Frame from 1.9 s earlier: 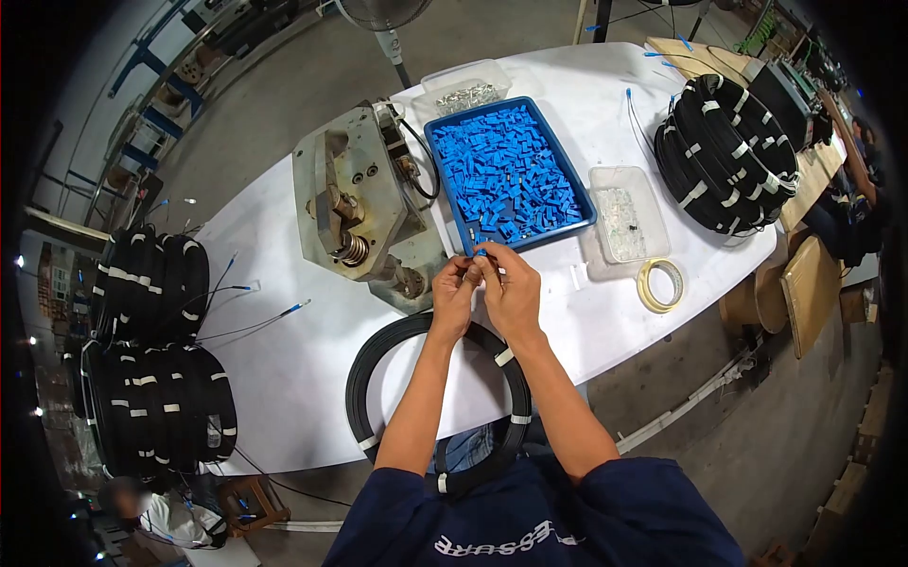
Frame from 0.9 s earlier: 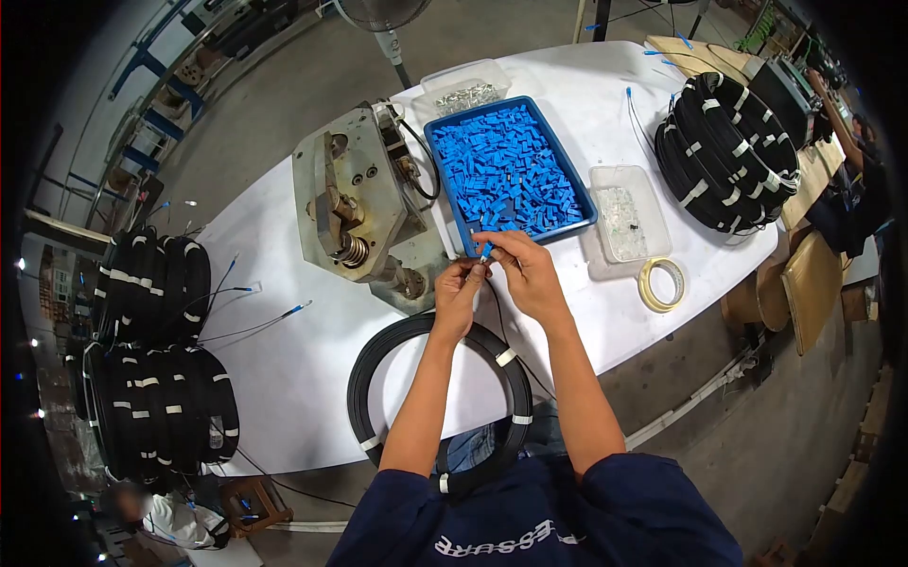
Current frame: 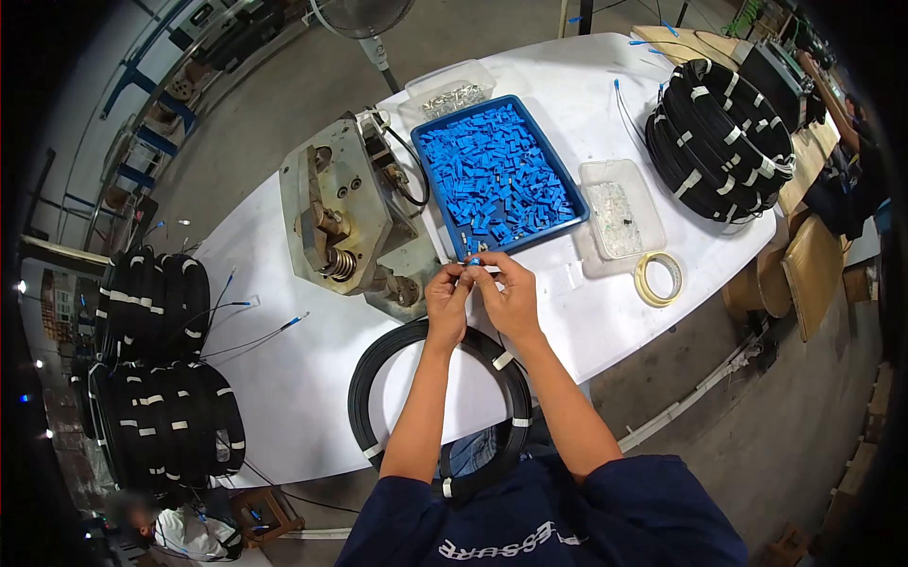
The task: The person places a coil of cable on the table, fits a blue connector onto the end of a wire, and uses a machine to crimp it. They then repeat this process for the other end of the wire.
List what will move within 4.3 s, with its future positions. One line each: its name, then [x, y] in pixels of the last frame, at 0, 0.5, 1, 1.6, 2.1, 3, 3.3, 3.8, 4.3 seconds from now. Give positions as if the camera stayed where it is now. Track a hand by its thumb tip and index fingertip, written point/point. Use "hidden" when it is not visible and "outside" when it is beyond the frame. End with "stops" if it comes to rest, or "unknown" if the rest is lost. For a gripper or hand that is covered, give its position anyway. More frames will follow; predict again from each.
blue connector: [474, 262] [473, 261] [469, 256] [469, 257] [473, 252] [473, 255] [476, 255] [467, 241] [480, 231]
right hand: [474, 268]/[473, 260] [473, 267]/[471, 262] [469, 264]/[469, 256] [468, 263]/[467, 257] [468, 257]/[469, 253] [476, 257]/[472, 257] [472, 259]/[471, 257] [470, 250]/[468, 245] [480, 242]/[478, 232]

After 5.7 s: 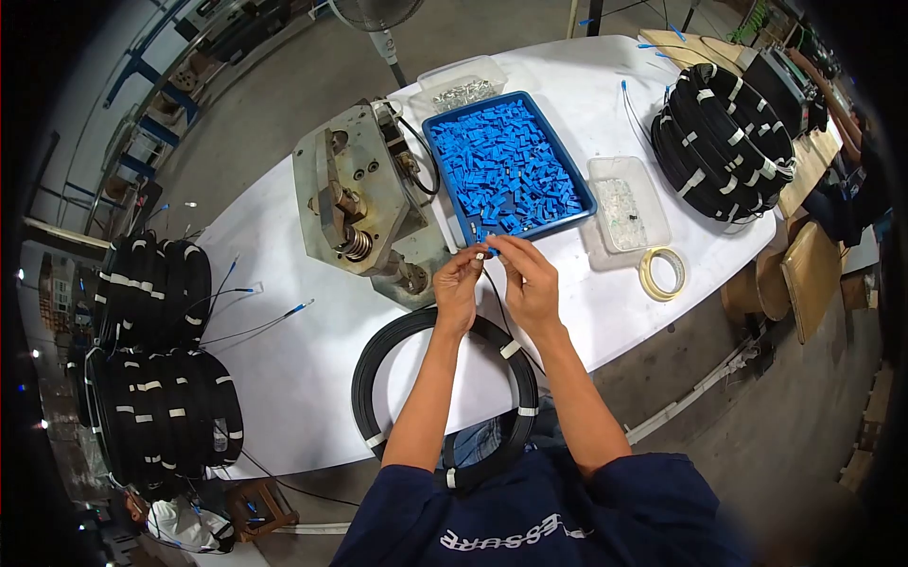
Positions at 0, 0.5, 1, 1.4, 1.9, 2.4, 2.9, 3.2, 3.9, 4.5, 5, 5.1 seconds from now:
blue connector: [491, 251] [486, 256] [490, 248] [489, 253] [486, 253] [489, 247] [493, 247] [520, 237] [527, 236] [536, 237] [531, 232] [528, 233]
black coiled cable with loose end: [480, 258] [477, 261] [481, 258] [481, 263] [477, 261] [483, 259] [487, 259] [490, 256] [512, 246] [522, 250] [518, 246] [515, 245]
left hand: [478, 261]/[479, 251] [481, 263]/[481, 253] [483, 259]/[485, 255] [481, 260]/[483, 259] [480, 261]/[482, 258] [485, 259]/[487, 258] [487, 260]/[489, 256] [496, 261]/[494, 243] [515, 248]/[509, 244] [530, 250]/[523, 252] [526, 247]/[522, 237] [524, 247]/[519, 237]
right hand: [505, 260]/[492, 238] [499, 256]/[480, 240] [499, 253]/[490, 237] [493, 252]/[492, 245] [489, 254]/[487, 249] [494, 249]/[491, 242] [499, 248]/[495, 244] [529, 231]/[521, 233] [548, 218]/[544, 221] [550, 226]/[547, 234] [545, 224]/[543, 234] [542, 225]/[541, 236]

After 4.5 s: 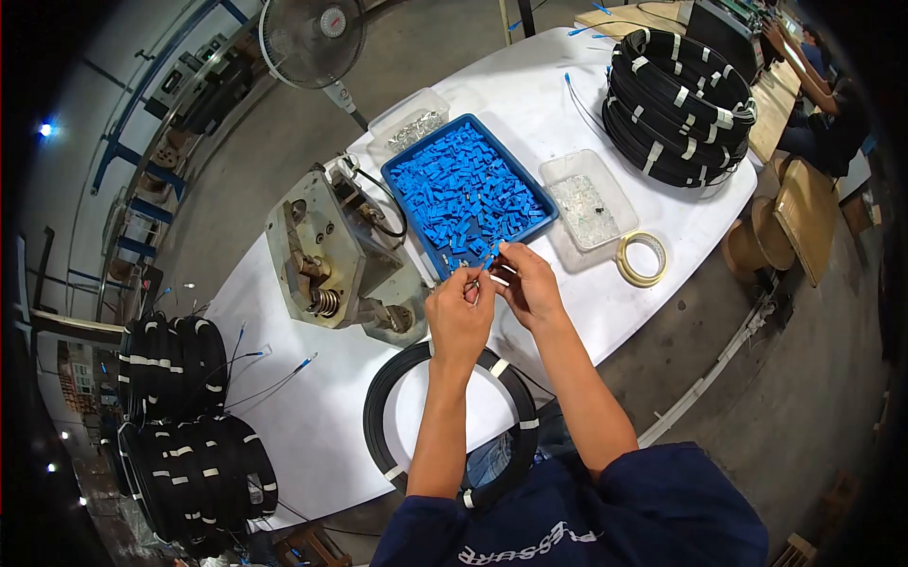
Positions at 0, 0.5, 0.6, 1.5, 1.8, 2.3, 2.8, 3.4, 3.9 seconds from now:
blue connector: [491, 258] [483, 256] [481, 257] [480, 260] [484, 262] [494, 260] [501, 260] [557, 241] [567, 249]
black coiled cable with loose end: [480, 274] [473, 272] [471, 272] [471, 274] [476, 277] [489, 275] [491, 272] [546, 251] [558, 258]
left hand: [485, 273]/[480, 276] [480, 272]/[474, 262] [478, 271]/[473, 263] [479, 273]/[473, 266] [482, 279]/[476, 277] [497, 275]/[491, 274] [494, 276]/[494, 265] [555, 252]/[553, 233] [569, 257]/[571, 247]
right hand: [503, 244]/[503, 252] [496, 244]/[498, 254] [494, 246]/[496, 256] [490, 250]/[491, 262] [495, 251]/[493, 261] [500, 250]/[497, 258] [507, 257]/[508, 256] [567, 244]/[564, 244] [600, 221]/[595, 216]

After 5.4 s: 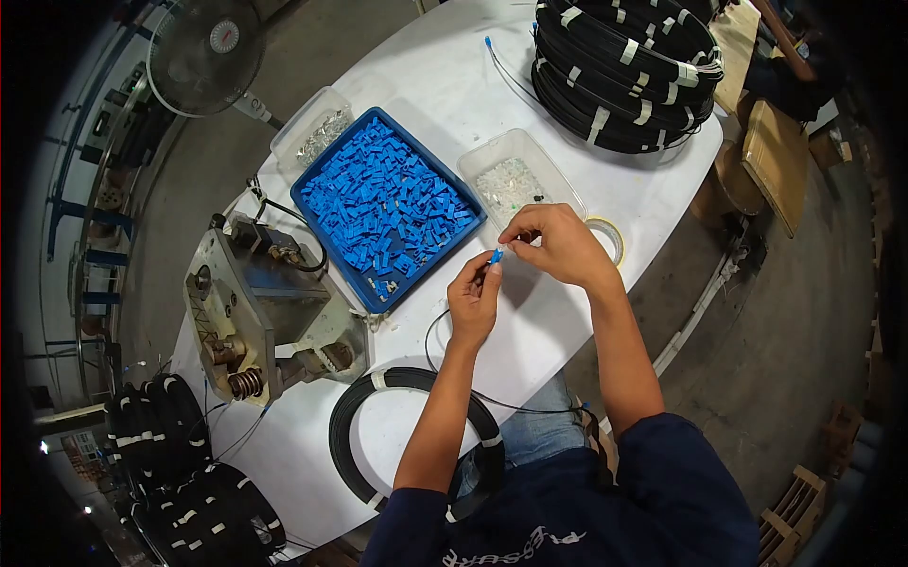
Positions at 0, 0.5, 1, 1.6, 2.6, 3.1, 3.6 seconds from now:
blue connector: [495, 257] [498, 256] [496, 256] [467, 264] [461, 260] [459, 260] [452, 267]
black coiled cable with loose end: [485, 271] [487, 270] [485, 271] [460, 278] [460, 274] [459, 274] [451, 284]
small clear cap: [502, 247] [505, 249] [501, 249] [466, 259] [458, 252] [457, 254] [450, 256]
left hand: [498, 268]/[496, 252] [499, 268]/[498, 253] [495, 265]/[496, 252] [466, 271]/[469, 258] [461, 272]/[467, 256] [460, 272]/[463, 255] [447, 277]/[453, 262]
right hand: [514, 246]/[506, 240] [514, 247]/[507, 243] [509, 249]/[503, 244] [477, 257]/[470, 251] [466, 270]/[466, 253] [466, 270]/[467, 258] [465, 299]/[475, 260]

